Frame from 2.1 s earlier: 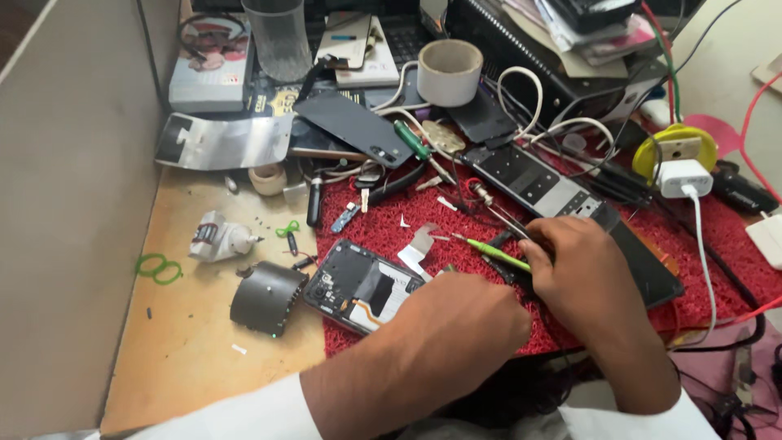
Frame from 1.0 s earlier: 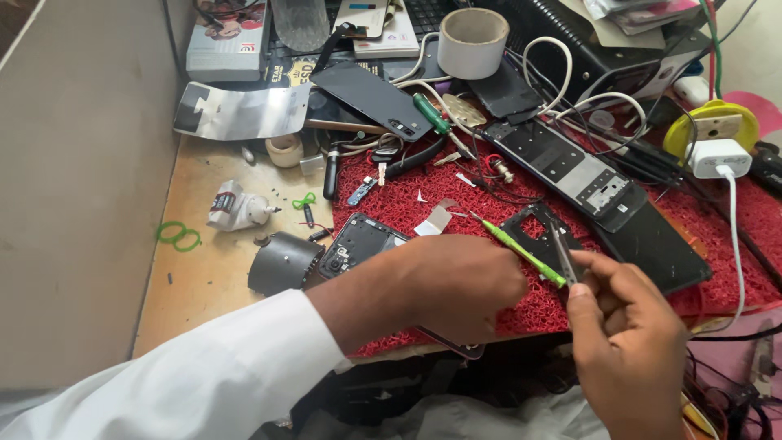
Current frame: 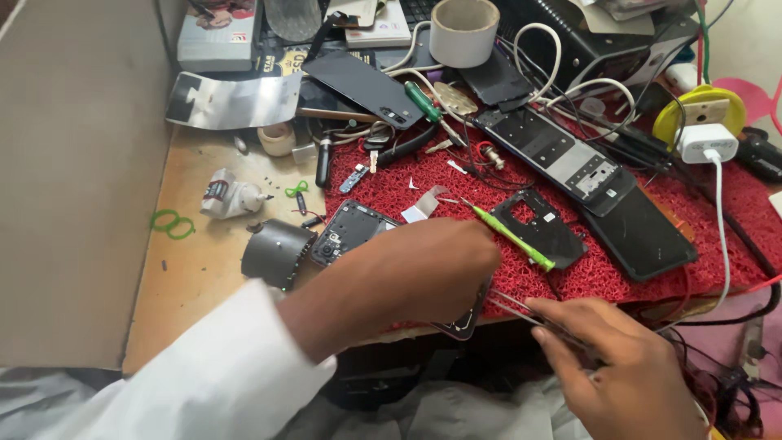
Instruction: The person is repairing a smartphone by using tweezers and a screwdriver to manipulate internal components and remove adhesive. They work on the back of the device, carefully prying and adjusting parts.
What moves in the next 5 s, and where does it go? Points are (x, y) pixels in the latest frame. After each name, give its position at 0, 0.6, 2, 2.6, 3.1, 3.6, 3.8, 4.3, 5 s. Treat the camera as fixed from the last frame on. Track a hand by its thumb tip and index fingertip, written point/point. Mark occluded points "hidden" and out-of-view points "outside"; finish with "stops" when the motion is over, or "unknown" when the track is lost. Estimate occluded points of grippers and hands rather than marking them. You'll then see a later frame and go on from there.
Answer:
metal tweezers: (538, 319) (528, 314) (337, 225) (340, 228) (465, 207) (459, 215) stops
lime green screwdriver: (512, 237) (512, 237) (512, 237) hidden hidden (507, 234) (509, 237) (557, 233) (538, 232)
left hand: (456, 291)/(460, 287) (450, 323)/(460, 287) (462, 327)/(466, 313) (397, 353)/(394, 341) (398, 316)/(391, 302) (473, 351)/(457, 276) (475, 354)/(459, 277) (462, 346)/(462, 274) (459, 352)/(463, 280)
right hand: (539, 337)/(533, 302) (541, 335)/(527, 300) (355, 234)/(339, 217) (392, 246)/(342, 235) (454, 215)/(441, 190) (524, 235)/(528, 217) (518, 272)/(530, 247) (584, 232)/(597, 176) (558, 230)/(565, 198)

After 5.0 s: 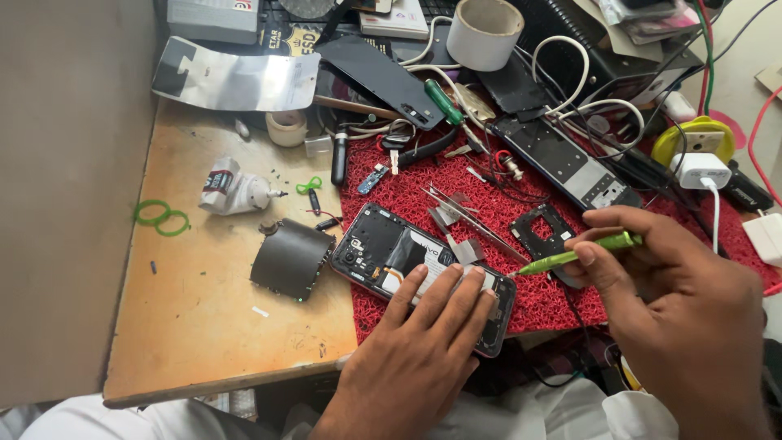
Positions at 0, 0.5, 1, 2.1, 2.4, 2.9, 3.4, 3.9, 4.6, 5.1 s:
lime green screwdriver: (577, 254) (565, 260) (562, 254) (556, 254) (562, 244) (555, 248) (568, 251) (577, 214) (539, 216) (547, 220)
left hand: (473, 364)/(482, 293) (472, 366)/(482, 289) (471, 366)/(482, 291) (465, 363)/(483, 290) (466, 360)/(483, 287) (470, 370)/(482, 287) (495, 334)/(491, 282) (491, 270)/(491, 271) (504, 270)/(507, 242) (471, 252)/(475, 255)
right hand: (587, 250)/(594, 219) (558, 261)/(575, 243) (555, 237)/(609, 272) (558, 256)/(581, 251) (545, 265)/(554, 245) (542, 267)/(521, 229) (566, 253)/(558, 227) (561, 216)/(566, 198) (525, 223)/(529, 206) (537, 223)/(542, 211)

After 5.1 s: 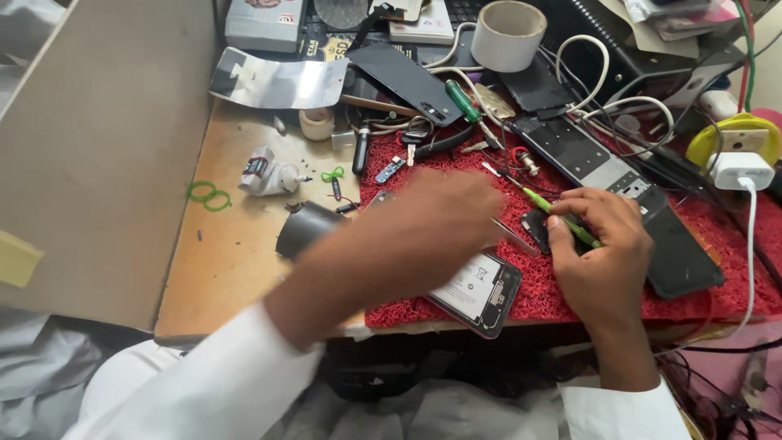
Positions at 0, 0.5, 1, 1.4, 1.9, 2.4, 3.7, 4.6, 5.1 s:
lime green screwdriver: (557, 214) (549, 207) (626, 221) (621, 279) (606, 278) (574, 273) (538, 251) (566, 251) (567, 243)
left hand: (477, 240)/(481, 243) (327, 223)/(316, 220) (475, 332)/(474, 284) (504, 361)/(503, 304) (506, 361)/(504, 304) (503, 363)/(499, 305) (502, 323)/(501, 278) (504, 334)/(497, 290) (223, 127)/(204, 118)
right hand: (555, 220)/(559, 208) (554, 217)/(561, 203) (636, 227)/(630, 215) (606, 286)/(619, 278) (582, 284)/(609, 289) (565, 288)/(589, 278) (531, 258)/(517, 238) (552, 256)/(543, 240) unknown

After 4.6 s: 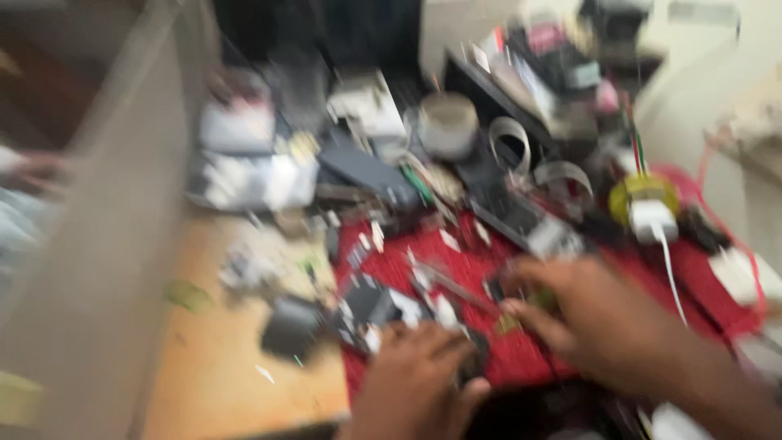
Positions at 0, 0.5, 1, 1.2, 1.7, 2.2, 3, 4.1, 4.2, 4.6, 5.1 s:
lime green screwdriver: (528, 308) (530, 300) (532, 293) (532, 290) (485, 285) (490, 278) (485, 283) (508, 269) (508, 269) (508, 269) hidden
black and silver phone frame: (525, 222) (525, 222) (525, 222) (525, 222) (525, 222) (525, 222) (525, 222) (519, 217) (518, 219) (518, 239) (522, 243)
left hand: (486, 399)/(473, 353) (197, 231)/(179, 224) unknown

